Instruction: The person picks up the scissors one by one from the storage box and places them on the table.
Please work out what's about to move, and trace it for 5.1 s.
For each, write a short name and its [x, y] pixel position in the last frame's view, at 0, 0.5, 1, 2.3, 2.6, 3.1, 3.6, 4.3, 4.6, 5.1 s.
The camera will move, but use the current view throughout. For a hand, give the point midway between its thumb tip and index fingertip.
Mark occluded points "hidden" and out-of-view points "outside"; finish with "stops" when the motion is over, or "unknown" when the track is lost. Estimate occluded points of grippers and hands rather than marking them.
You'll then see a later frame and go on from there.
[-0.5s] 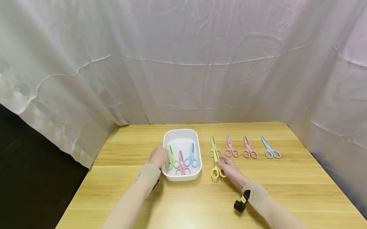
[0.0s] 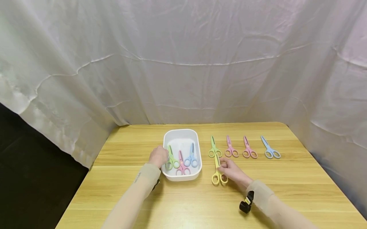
yellow scissors: [218, 174] [217, 177] [218, 178] [218, 177] [218, 178] [219, 179] [219, 178] [217, 183] stops
left hand: [167, 154] [167, 154] [167, 154] [167, 154] [167, 154] [167, 154] [168, 155] [165, 146] stops
right hand: [217, 165] [218, 169] [219, 170] [217, 176] [217, 177] [217, 178] [218, 176] [216, 161] [205, 160] [199, 165]

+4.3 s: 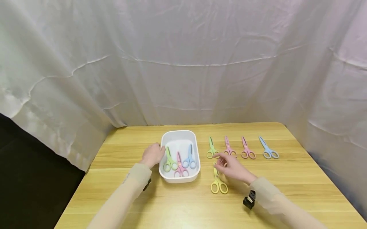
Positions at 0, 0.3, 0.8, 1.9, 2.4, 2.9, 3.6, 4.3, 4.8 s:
right hand: [214, 162] [203, 161] [197, 166] [179, 149] [170, 152] [170, 157] [177, 169] [179, 170] [177, 167]

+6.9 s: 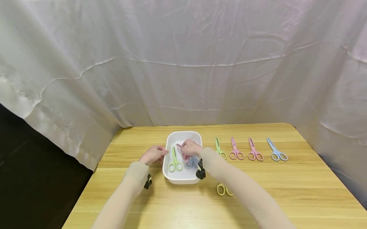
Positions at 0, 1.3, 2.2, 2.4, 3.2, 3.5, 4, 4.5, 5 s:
pink scissors: [184, 154] [187, 148] [199, 148] [203, 149] [218, 154] [223, 158] [231, 161] [239, 165] [247, 167]
right hand: [183, 150] [187, 143] [198, 143] [202, 144] [218, 149] [223, 153] [231, 156] [238, 159] [245, 162]

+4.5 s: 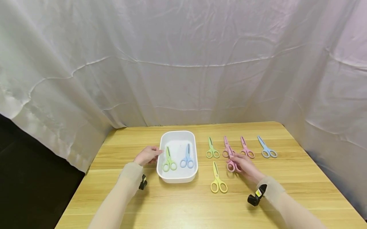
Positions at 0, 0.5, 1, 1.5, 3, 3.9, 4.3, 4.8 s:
pink scissors: [232, 163] [239, 165] [242, 169] [237, 175] stops
right hand: [231, 157] [237, 160] [240, 164] [235, 169] [238, 172] stops

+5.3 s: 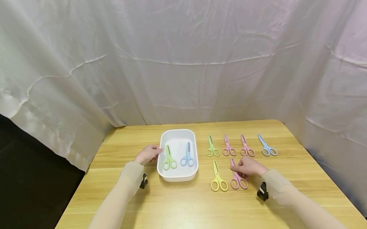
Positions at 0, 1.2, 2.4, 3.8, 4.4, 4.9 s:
pink scissors: [237, 177] [237, 176] [233, 168] stops
right hand: [237, 172] [238, 171] [196, 159] [177, 151] [167, 149] [167, 156]

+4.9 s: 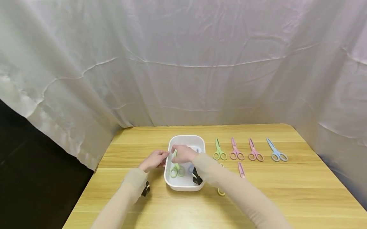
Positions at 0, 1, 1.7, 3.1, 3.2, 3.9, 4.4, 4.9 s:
green scissors: [177, 167] [177, 168] [178, 167] [178, 165] [178, 165] [180, 163] [180, 161] [180, 159]
right hand: [173, 158] [173, 169] [176, 170] [175, 160] [177, 158] stops

